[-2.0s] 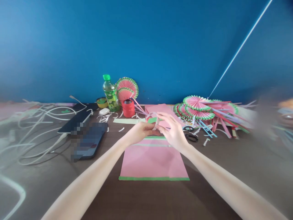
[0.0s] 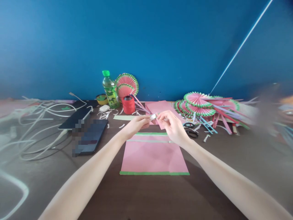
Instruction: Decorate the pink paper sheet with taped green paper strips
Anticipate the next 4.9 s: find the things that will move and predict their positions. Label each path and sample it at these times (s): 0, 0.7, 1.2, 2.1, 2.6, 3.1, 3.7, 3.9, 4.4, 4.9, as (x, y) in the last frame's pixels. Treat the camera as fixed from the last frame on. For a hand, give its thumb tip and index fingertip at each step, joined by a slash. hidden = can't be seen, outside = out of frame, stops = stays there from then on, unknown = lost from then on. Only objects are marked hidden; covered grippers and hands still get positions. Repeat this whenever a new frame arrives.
thin white tape roll: (150, 119) (150, 119) (151, 119) (134, 121) (132, 124) stops
short piece of white tape: hidden hidden hidden (157, 116) (154, 116) (155, 120) (171, 131) stops
left hand: (151, 119)/(153, 125) (152, 118)/(155, 124) (152, 119)/(150, 125) (138, 123)/(137, 128) (150, 115)/(149, 120) (152, 124)/(148, 126) (165, 135)/(166, 138) (165, 137)/(166, 139) (168, 138)/(167, 141) (168, 139)/(167, 141)
right hand: (162, 120)/(161, 122) (162, 118)/(162, 121) (161, 118)/(163, 121) (162, 114)/(166, 118) (161, 116)/(163, 121) (164, 115)/(165, 117) (175, 128)/(180, 131) (176, 130)/(182, 133) (177, 131)/(183, 134) (176, 132)/(181, 135)

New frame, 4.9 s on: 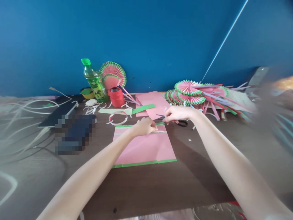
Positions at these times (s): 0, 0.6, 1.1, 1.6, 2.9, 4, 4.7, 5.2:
short piece of white tape: (160, 123) (160, 131) (159, 131) (160, 131) (159, 125) (159, 124) (160, 130) (160, 131)
left hand: (156, 130)/(156, 132) (155, 130)/(155, 133) (156, 131)/(155, 133) (158, 131)/(155, 132) (154, 124)/(154, 126) (157, 123)/(152, 123) (156, 129)/(154, 131) (157, 131)/(152, 134)
right hand: (164, 122)/(169, 125) (162, 132)/(170, 128) (161, 133)/(169, 129) (165, 128)/(168, 127) (166, 130)/(169, 130) (164, 127)/(164, 129) (167, 127)/(164, 131) (161, 134)/(163, 133)

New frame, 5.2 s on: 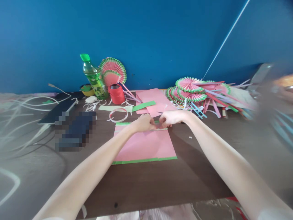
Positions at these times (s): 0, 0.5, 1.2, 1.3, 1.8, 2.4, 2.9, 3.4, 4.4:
thin white tape roll: (119, 114) (119, 114) (119, 114) (119, 114) (119, 114) (119, 114) (119, 114) (122, 113) (130, 110)
left hand: (157, 128)/(153, 131) (155, 129)/(155, 130) (155, 129)/(155, 129) (155, 129)/(155, 130) (155, 129)/(154, 130) (155, 129)/(152, 131) (150, 128)/(153, 126) unknown
right hand: (161, 131)/(163, 130) (160, 132)/(163, 130) (161, 131)/(164, 129) (161, 130)/(165, 129) (160, 130)/(166, 126) (160, 131)/(165, 126) (159, 131)/(166, 126) (164, 129)/(163, 128) (141, 114)/(135, 108)

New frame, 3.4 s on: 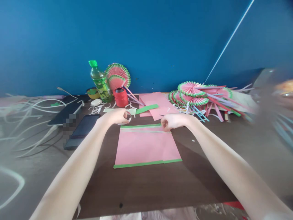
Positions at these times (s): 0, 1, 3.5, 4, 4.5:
thin white tape roll: (127, 116) (135, 113) (129, 111) (130, 113) (132, 113)
black-handled scissors: (182, 122) (182, 122) (178, 117) (171, 116) (166, 117)
right hand: (167, 131)/(166, 131) (146, 116)/(140, 111) (186, 121)/(177, 118) (172, 120)/(168, 120) (169, 121)/(163, 120)

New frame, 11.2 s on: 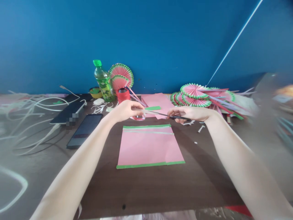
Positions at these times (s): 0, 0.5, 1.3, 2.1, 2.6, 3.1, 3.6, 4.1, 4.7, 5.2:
right hand: (174, 121)/(166, 118) (174, 122)/(166, 119) (174, 121)/(165, 120) (173, 121)/(165, 121) (173, 122)/(166, 121) (172, 121)/(166, 121) (173, 121)/(167, 121) (172, 123)/(168, 123) (175, 122)/(172, 123) (178, 123)/(172, 122)

